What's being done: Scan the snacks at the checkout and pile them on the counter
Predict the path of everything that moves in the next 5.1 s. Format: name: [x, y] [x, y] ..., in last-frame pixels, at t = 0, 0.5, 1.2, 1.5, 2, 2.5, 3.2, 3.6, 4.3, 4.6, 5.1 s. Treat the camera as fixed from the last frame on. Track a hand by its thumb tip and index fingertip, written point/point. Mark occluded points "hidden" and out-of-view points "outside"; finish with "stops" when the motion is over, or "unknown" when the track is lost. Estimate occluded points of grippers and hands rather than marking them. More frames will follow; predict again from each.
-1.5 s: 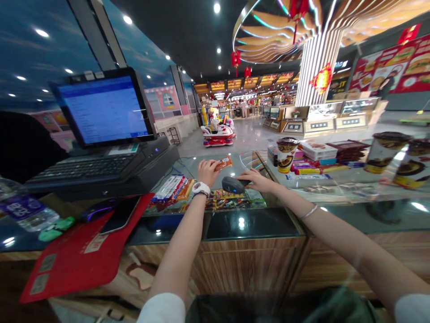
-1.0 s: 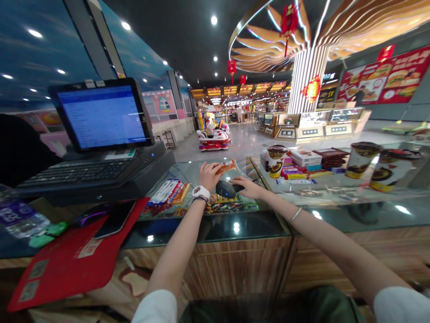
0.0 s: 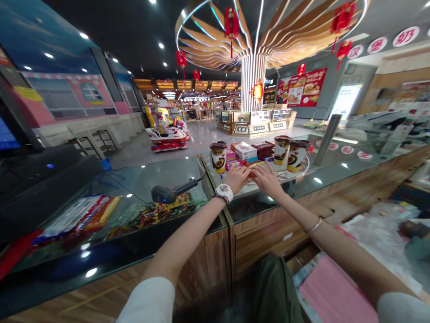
orange wrapped snack bar: [253, 166] [267, 164] [265, 170] [263, 171] [258, 167] [259, 172] stops
left hand: [248, 178]/[250, 174] [263, 172]/[267, 169] [259, 177]/[264, 176] [257, 177]/[257, 171] [255, 176]/[251, 174] [255, 177]/[250, 173] [240, 182]/[240, 169] [214, 192]/[213, 177] [122, 218]/[117, 202] [109, 216]/[102, 205] [109, 218]/[103, 210]
right hand: [255, 178]/[248, 173] [272, 171]/[265, 167] [276, 172]/[268, 168] [270, 177]/[264, 169] [259, 174]/[257, 166] [259, 175]/[256, 166] [247, 179]/[246, 163] [219, 189]/[216, 171] [141, 218]/[128, 199] [127, 219]/[113, 203] [132, 215]/[118, 204]

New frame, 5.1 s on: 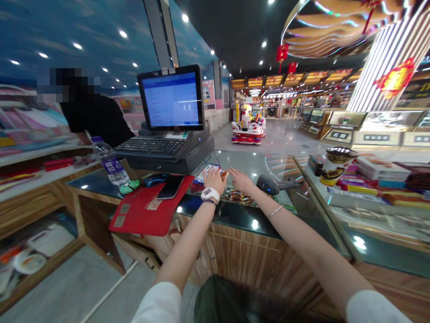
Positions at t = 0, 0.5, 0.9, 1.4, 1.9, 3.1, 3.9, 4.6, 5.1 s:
orange wrapped snack bar: [225, 173] [228, 178] [229, 175] [246, 167] [278, 160] [285, 162] [271, 155] [282, 162] [282, 162]
left hand: [224, 177]/[220, 170] [228, 182]/[228, 178] [230, 178]/[232, 175] [241, 174]/[246, 170] [273, 164]/[279, 158] [274, 165]/[284, 160] [264, 160]/[273, 156] [270, 164]/[283, 161] [269, 163]/[282, 160]
right hand: [235, 181]/[227, 170] [235, 182]/[228, 173] [234, 181]/[227, 170] [249, 170]/[243, 165] [280, 162]/[277, 155] [288, 163]/[289, 152] [303, 152]/[304, 156] [293, 157]/[293, 161] [294, 155]/[295, 158]

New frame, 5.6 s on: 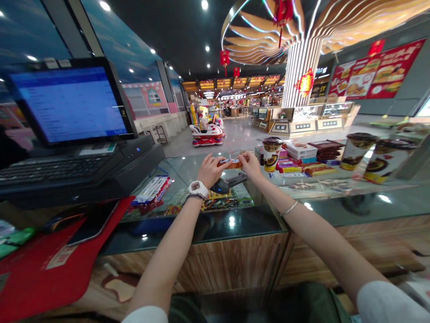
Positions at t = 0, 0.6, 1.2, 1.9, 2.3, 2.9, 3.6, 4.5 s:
dark gray barcode scanner: [223, 186] [223, 186] [220, 185] [226, 170] [239, 153] [229, 164] [228, 163] [224, 167]
orange wrapped snack bar: [231, 164] [229, 163] [219, 161] [212, 159] [213, 160] [208, 162] stops
left hand: [221, 167]/[232, 162] [218, 168]/[227, 162] [210, 168]/[217, 160] [207, 165]/[212, 158] [205, 167]/[211, 159] [201, 170]/[205, 163] stops
right hand: [237, 154]/[241, 159] [234, 158]/[237, 161] [239, 185]/[226, 178] [238, 177]/[226, 166] [241, 165]/[237, 157] [236, 174]/[233, 166] [236, 174]/[233, 166] [230, 178]/[225, 166]

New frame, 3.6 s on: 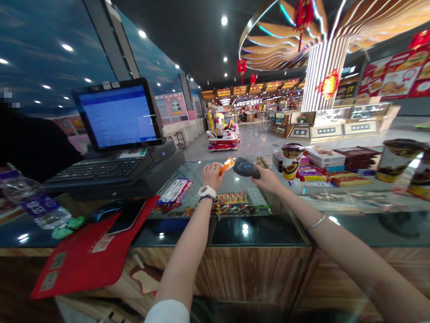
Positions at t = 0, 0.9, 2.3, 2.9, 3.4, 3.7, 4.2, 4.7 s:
dark gray barcode scanner: [247, 168] [242, 171] [247, 178] stops
orange wrapped snack bar: [226, 166] [225, 166] [253, 168] [308, 175] [359, 174] [363, 171] [344, 162] [339, 166]
left hand: [221, 174]/[223, 168] [221, 172]/[223, 166] [248, 175]/[255, 169] [297, 187]/[308, 181] [348, 188]/[356, 185] [348, 180]/[356, 176] [334, 166]/[339, 163] [332, 167]/[337, 164]
right hand: [253, 179]/[250, 170] [247, 183]/[243, 171] [265, 177]/[255, 166] [320, 185]/[307, 177] [382, 188]/[366, 179] [378, 179]/[363, 169] [356, 165]/[343, 158] [351, 167]/[339, 163]

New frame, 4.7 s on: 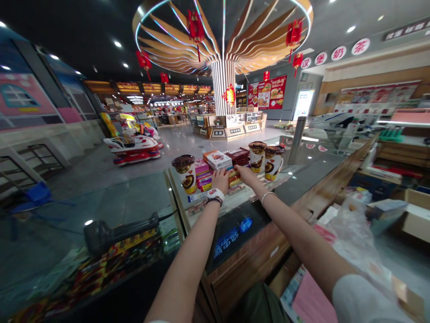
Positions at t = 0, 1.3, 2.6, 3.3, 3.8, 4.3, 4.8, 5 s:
left hand: [227, 177]/[231, 173] [232, 183]/[229, 175] [135, 257]/[136, 231] outside outside outside outside outside
right hand: [240, 172]/[234, 170] [233, 180]/[232, 172] [154, 245]/[143, 221] outside outside outside outside [5, 295]/outside

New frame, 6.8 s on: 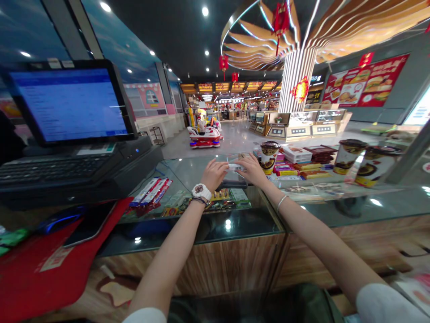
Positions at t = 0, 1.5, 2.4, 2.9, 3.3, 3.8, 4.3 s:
dark gray barcode scanner: [228, 184] [236, 162] [238, 165] [237, 165] [236, 165] [231, 166] [222, 187]
white and blue snack stick: [233, 167] [213, 159] stops
left hand: [226, 171]/[230, 169] [205, 167]/[209, 163] stops
right hand: [236, 169]/[233, 165] [236, 173]/[234, 163] [243, 171]/[238, 161] [239, 173]/[241, 167] [240, 173]/[241, 167] [238, 177]/[233, 167] [233, 191]/[222, 183]

